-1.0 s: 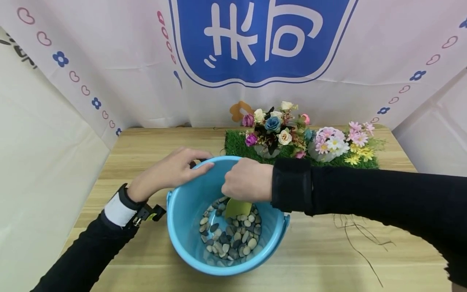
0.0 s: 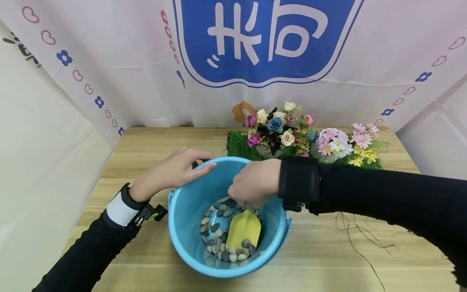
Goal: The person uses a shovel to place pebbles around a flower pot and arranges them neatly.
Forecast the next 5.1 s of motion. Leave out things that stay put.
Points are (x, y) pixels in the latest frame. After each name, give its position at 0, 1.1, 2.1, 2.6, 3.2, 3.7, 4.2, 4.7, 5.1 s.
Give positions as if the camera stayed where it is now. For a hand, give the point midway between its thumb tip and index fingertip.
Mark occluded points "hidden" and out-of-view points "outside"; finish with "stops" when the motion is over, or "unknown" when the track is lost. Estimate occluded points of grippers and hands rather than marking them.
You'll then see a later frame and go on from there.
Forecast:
yellow plastic shovel: (244, 228) (236, 229) (230, 230) (233, 226) (245, 205) (270, 180) (316, 159) (345, 170) (345, 179)
small scoop of gray and beige pebbles: (246, 246) (236, 252) (231, 254) (231, 252) (239, 230) (260, 199) (302, 172) (331, 176) (331, 182)
right hand: (243, 207) (242, 203) (238, 202) (247, 200) (265, 185) (294, 166) (337, 150) (366, 170) (364, 182)

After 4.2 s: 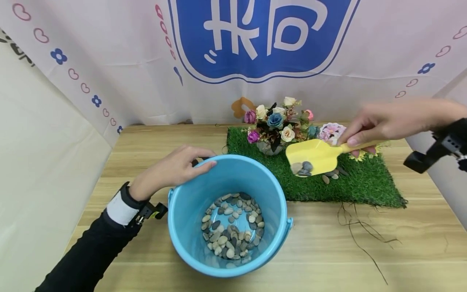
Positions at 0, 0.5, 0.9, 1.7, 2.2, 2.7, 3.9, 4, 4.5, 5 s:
yellow plastic shovel: (316, 156) (346, 166) (346, 175) (340, 177) (338, 173) (338, 173) (354, 173) (349, 179) (302, 164) (249, 191)
small scoop of gray and beige pebbles: (302, 169) (332, 173) (332, 179) (324, 180) (320, 177) (320, 177) (319, 177) (319, 177) hidden hidden
right hand: (338, 146) (367, 166) (366, 178) (356, 180) (349, 176) (350, 177) (374, 173) (371, 174) (330, 157) (269, 183)

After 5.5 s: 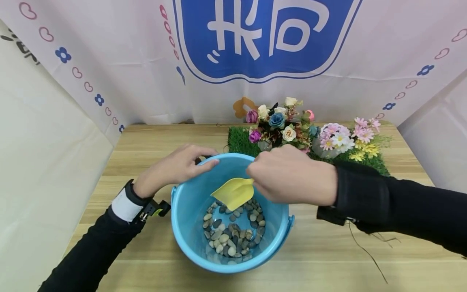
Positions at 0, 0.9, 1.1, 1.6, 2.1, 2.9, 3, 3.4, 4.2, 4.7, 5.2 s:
yellow plastic shovel: (236, 192) (234, 211) (234, 211) (230, 211) (228, 222) (230, 216) (229, 205) (228, 216) (228, 230) stops
right hand: (254, 182) (232, 194) (234, 195) (232, 196) (231, 208) (230, 203) (227, 198) (233, 201) (236, 212) (232, 205) (236, 204)

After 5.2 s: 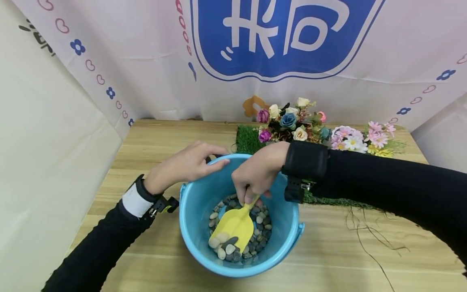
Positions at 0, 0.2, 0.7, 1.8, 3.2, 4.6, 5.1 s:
yellow plastic shovel: (236, 226) (235, 226) (240, 226) (249, 218) (304, 166) (338, 187) (334, 189)
scoop of cream and dark gray pebbles: (225, 246) (224, 245) (229, 246) (234, 236) (284, 170) (322, 182) (319, 183)
right hand: (246, 204) (245, 202) (249, 205) (265, 197) (324, 156) (358, 193) (346, 199)

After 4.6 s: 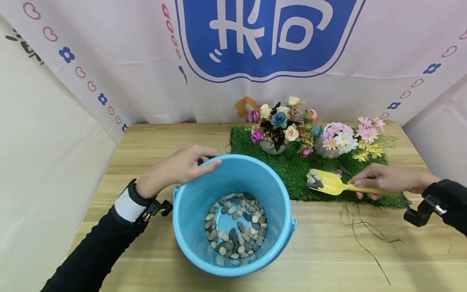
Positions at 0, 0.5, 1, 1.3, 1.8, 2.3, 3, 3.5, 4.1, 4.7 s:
yellow plastic shovel: (331, 183) (327, 186) (326, 185) (324, 184) (323, 182) (323, 182) (337, 181) (318, 151) (256, 173) (225, 197)
right hand: (350, 189) (339, 195) (338, 199) (335, 199) (331, 194) (333, 190) (357, 188) (347, 158) (275, 173) (239, 187)

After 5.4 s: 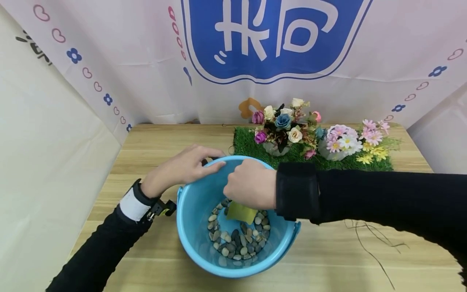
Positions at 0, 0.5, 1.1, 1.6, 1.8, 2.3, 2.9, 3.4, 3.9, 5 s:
yellow plastic shovel: (242, 212) (243, 212) (241, 226) (240, 233) (240, 235) (238, 235) (233, 237) (233, 236) (230, 235) (241, 227)
scoop of beige and tan pebbles: hidden hidden (238, 244) (239, 253) (236, 255) (233, 255) (229, 258) (227, 258) (224, 258) (230, 251)
right hand: (233, 195) (232, 195) (244, 211) (247, 212) (246, 215) (245, 215) (241, 215) (239, 213) (237, 214) (255, 205)

